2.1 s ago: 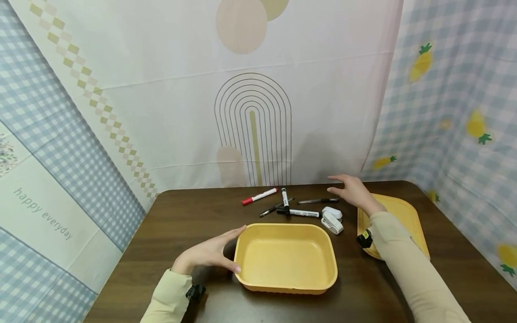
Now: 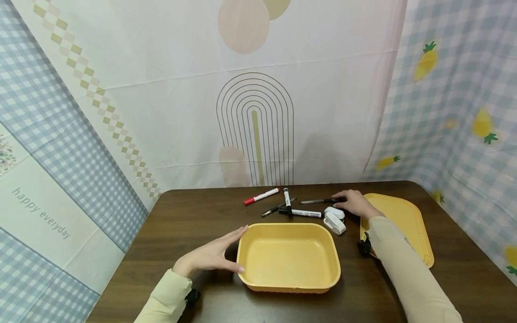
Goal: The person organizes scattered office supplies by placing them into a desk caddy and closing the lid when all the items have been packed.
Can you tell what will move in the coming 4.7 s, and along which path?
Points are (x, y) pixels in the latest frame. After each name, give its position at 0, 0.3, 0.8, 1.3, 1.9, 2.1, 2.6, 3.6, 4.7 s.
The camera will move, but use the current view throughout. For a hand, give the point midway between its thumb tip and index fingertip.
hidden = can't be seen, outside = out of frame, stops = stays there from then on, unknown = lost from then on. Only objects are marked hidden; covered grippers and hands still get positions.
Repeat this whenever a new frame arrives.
clear pen with black grip: (321, 201) (321, 202) (320, 203) (323, 202) (327, 194) (327, 188) (330, 178) (313, 170) (286, 192)
right hand: (334, 201) (334, 202) (335, 203) (336, 203) (341, 196) (343, 191) (345, 182) (330, 174) (306, 190)

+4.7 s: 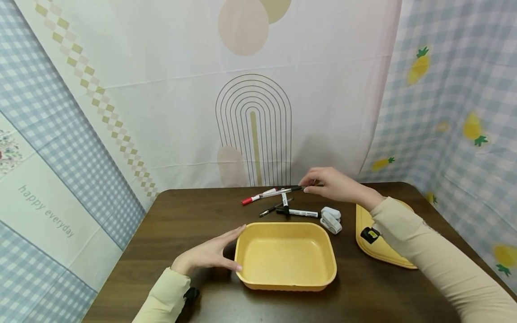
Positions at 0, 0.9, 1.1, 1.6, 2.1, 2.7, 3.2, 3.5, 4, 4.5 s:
clear pen with black grip: (284, 191) (274, 220) (273, 227) (272, 245) (273, 250) (272, 254) stops
right hand: (303, 189) (293, 210) (290, 217) (286, 232) (286, 238) (287, 236) (284, 224) (282, 215) (289, 177) (295, 155)

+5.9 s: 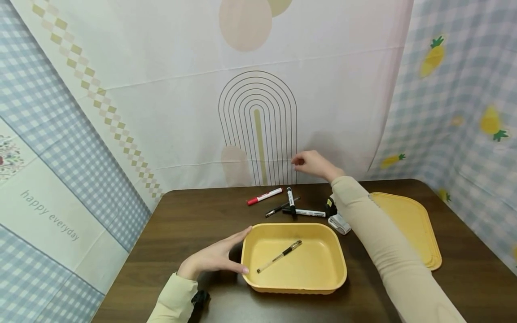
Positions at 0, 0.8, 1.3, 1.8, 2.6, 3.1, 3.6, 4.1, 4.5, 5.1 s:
white marker with black cap: (292, 201) (292, 201) (292, 201) (291, 202) (293, 203) (294, 203) (295, 192) (298, 176) (300, 163) (305, 149)
right hand: (294, 166) (292, 181) (292, 187) (292, 194) (289, 194) (289, 194) (290, 187) (294, 171) (296, 156) (301, 142)

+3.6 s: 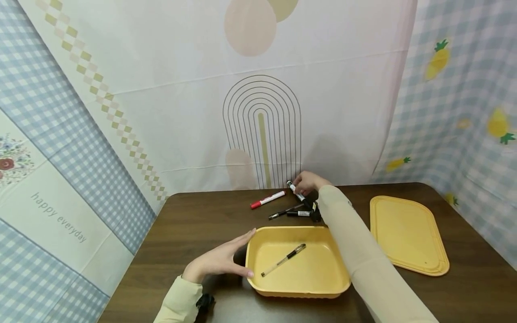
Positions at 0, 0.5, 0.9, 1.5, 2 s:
white marker with black cap: (299, 195) (301, 179) (304, 165) (309, 152) (311, 143)
right hand: (294, 190) (298, 174) (299, 159) (304, 145) (305, 136)

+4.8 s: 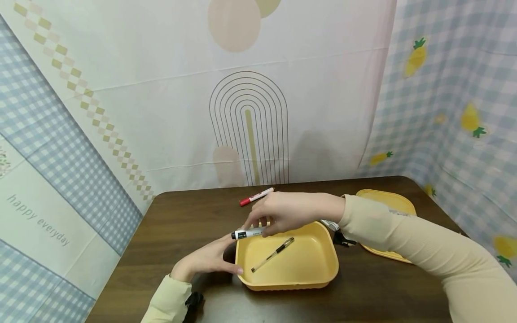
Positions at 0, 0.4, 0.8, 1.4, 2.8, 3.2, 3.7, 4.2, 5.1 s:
white marker with black cap: (265, 231) (269, 237) (272, 242) (277, 246) (283, 267) stops
right hand: (256, 233) (262, 241) (265, 245) (271, 251) (273, 271) (273, 276) (274, 272) (273, 267) (273, 254)

